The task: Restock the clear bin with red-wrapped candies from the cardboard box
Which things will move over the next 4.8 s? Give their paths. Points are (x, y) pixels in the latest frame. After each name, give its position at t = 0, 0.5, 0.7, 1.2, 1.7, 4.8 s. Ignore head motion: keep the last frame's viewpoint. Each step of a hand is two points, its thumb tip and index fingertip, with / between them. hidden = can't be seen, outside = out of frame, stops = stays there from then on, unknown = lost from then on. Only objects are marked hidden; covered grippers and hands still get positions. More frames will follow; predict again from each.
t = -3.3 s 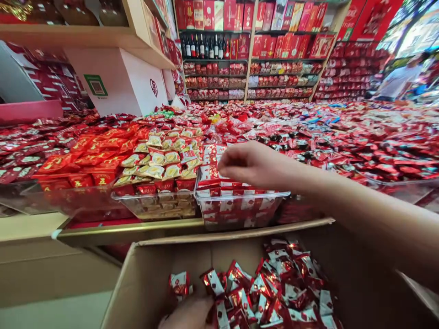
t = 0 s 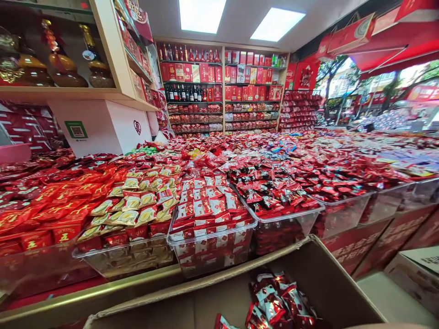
stack of red-and-white wrapped candies: hidden outside (208, 325) outside outside (189, 190)

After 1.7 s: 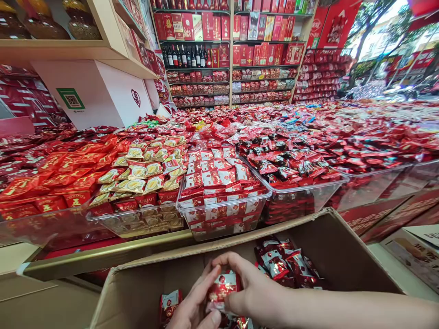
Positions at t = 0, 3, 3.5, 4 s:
stack of red-and-white wrapped candies: (223, 289) (193, 161) (189, 164) hidden
right hand: (231, 309)/(214, 271) (192, 161)/(198, 161) (190, 164)/(198, 166) (207, 277)/(206, 283)

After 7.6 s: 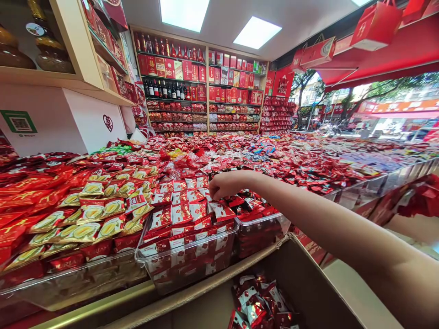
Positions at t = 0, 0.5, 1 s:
right hand: (217, 199)/(215, 201) (221, 211)/(215, 203) (261, 302)/(250, 304)

